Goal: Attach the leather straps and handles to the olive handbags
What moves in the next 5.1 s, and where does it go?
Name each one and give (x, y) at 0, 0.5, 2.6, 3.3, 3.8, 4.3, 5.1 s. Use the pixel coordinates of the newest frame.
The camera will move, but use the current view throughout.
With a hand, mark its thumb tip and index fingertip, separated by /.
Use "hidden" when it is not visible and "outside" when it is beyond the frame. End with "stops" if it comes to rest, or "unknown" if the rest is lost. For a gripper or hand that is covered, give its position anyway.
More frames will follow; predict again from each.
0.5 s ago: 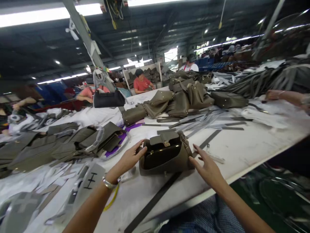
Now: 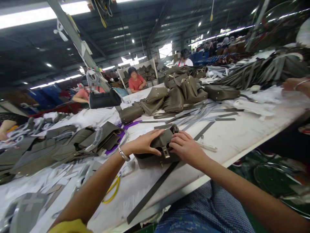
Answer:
plastic-wrapped olive leather strap: hidden hidden (177, 172) (176, 170) (180, 173) (164, 161) (160, 161)
left hand: (161, 154)/(165, 130) (162, 153)/(167, 137) (178, 181)/(178, 184) (178, 169)/(173, 177) (195, 172)/(191, 181) (173, 162)/(185, 157) (190, 152)/(191, 159)
right hand: (171, 151)/(169, 147) (191, 143)/(186, 139) (211, 145)/(207, 142) (234, 149)/(228, 149) (233, 155)/(223, 156) (234, 166)/(232, 159) (206, 147)/(204, 152)

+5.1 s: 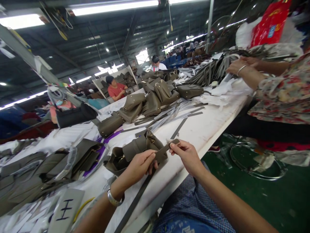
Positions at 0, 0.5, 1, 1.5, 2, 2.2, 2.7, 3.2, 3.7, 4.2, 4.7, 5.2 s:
olive handbag with gold clasp: (133, 154) (137, 157) (136, 160) (138, 160) (137, 163) (136, 165) stops
plastic-wrapped olive leather strap: (128, 172) (102, 170) (102, 174) (103, 179) (101, 182) (102, 183) (107, 184) (110, 185) (110, 186) (113, 186) (112, 189) (109, 190)
left hand: (157, 154)/(161, 161) (139, 133)/(134, 142) (146, 141)/(136, 145) (144, 139)/(136, 146) (144, 144)/(135, 149) (146, 147)/(138, 153) (148, 148)/(141, 155) (148, 151)/(143, 157) (149, 150)/(143, 157) (150, 152)/(144, 158) (149, 147)/(143, 150) (144, 148)/(149, 140)
right hand: (169, 146)/(170, 151) (147, 137)/(146, 131) (151, 145)/(149, 138) (148, 147)/(148, 141) (149, 151)/(149, 147) (150, 154)/(150, 149) (149, 154)/(150, 150) (148, 156)/(150, 151) (148, 156)/(150, 150) (147, 157)/(150, 152) (149, 153)/(149, 149) (149, 155)/(150, 149)

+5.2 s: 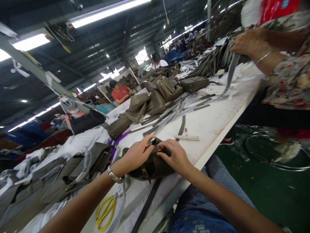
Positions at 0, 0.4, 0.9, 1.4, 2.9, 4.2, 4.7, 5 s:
plastic-wrapped olive leather strap: (124, 188) (125, 190) (117, 194) (116, 200) (126, 195) (118, 200) (116, 191) (114, 191)
white-handled T-shaped tool: (187, 137) (187, 137) (187, 137) (187, 137) (187, 137) (185, 156) (173, 161) (172, 163)
left hand: (153, 146)/(157, 138) (157, 148)/(159, 137) (159, 159)/(158, 146) (157, 157)/(156, 152) (156, 153)/(156, 151) (156, 156)/(155, 151) (156, 158)/(155, 151) (157, 161)/(156, 154)
right hand: (158, 153)/(159, 147) (158, 153)/(159, 148) (159, 152)/(159, 152) (165, 153)/(165, 156) (162, 154)/(164, 155) (173, 153)/(168, 149) (163, 162)/(161, 164) (161, 165)/(159, 163)

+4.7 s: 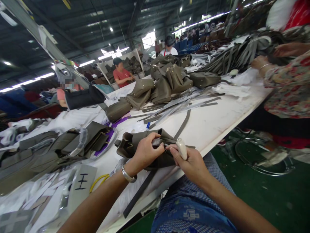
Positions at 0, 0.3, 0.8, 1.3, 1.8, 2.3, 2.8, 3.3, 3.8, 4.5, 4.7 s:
olive handbag with gold clasp: (148, 150) (146, 151) (146, 151) (147, 149) (154, 148) (154, 148) (154, 148) (154, 148) (154, 148) (146, 152) (147, 151)
plastic-wrapped olive leather strap: (119, 170) (117, 170) (119, 169) (122, 165) (127, 173) (126, 159) (117, 135) (138, 124) (149, 136) (183, 128) (187, 130)
white-handled T-shaped tool: (182, 149) (181, 151) (182, 147) (180, 143) (179, 123) hidden hidden hidden hidden hidden hidden
left hand: (162, 144)/(161, 138) (163, 147)/(163, 140) (162, 149)/(163, 144) (162, 144)/(161, 142) (151, 132)/(154, 134) (134, 153)/(138, 153) (98, 153)/(104, 142) (75, 133)/(88, 127) (113, 144)/(119, 143) (104, 126)/(102, 123) (105, 125)/(103, 122)
right hand: (171, 149)/(167, 151) (170, 151)/(165, 150) (169, 149)/(165, 151) (169, 145)/(167, 149) (179, 123)/(177, 115) (158, 128)/(155, 126) (128, 125)/(137, 126) (102, 136)/(108, 128) (112, 107)/(119, 111) (137, 128)/(146, 135) (137, 130)/(147, 136)

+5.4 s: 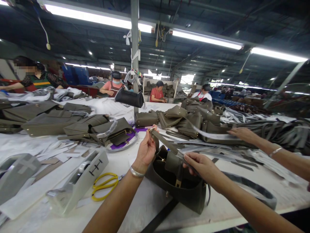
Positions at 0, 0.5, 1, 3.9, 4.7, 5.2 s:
olive handbag with gold clasp: (176, 180) (177, 180) (178, 181) (193, 176) (180, 179) (182, 179)
plastic-wrapped olive leather strap: (257, 189) (252, 185) (253, 186) (194, 141) (195, 141) (205, 141)
right hand: (182, 155)/(184, 166) (179, 153)/(180, 164) (178, 157)/(173, 158) (190, 146)/(193, 131) (199, 127)/(194, 127) (201, 136)/(196, 138)

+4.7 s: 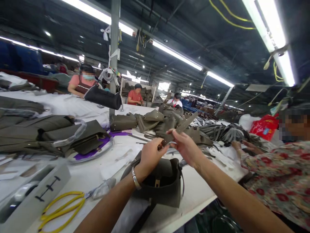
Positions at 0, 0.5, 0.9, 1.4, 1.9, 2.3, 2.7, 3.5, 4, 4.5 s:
plastic-wrapped olive leather strap: (170, 144) (178, 143) (175, 143) (176, 143) (177, 144) (179, 146) (177, 151) (175, 149) (177, 157) (169, 157)
left hand: (168, 146)/(165, 147) (172, 150)/(171, 146) (168, 148)/(169, 139) (171, 150)/(170, 139) (161, 154)/(160, 148) (161, 156)/(160, 143) (157, 155)/(155, 147) (161, 159)/(159, 151) (163, 163)/(162, 151) (162, 167)/(155, 156)
right hand: (174, 131)/(170, 131) (175, 139)/(171, 141) (177, 139)/(173, 140) (173, 143)/(169, 145) (193, 121)/(190, 118) (214, 107)/(205, 100) (195, 136)/(189, 134) (173, 145)/(174, 149) (167, 151)/(175, 159) (161, 163)/(156, 154)

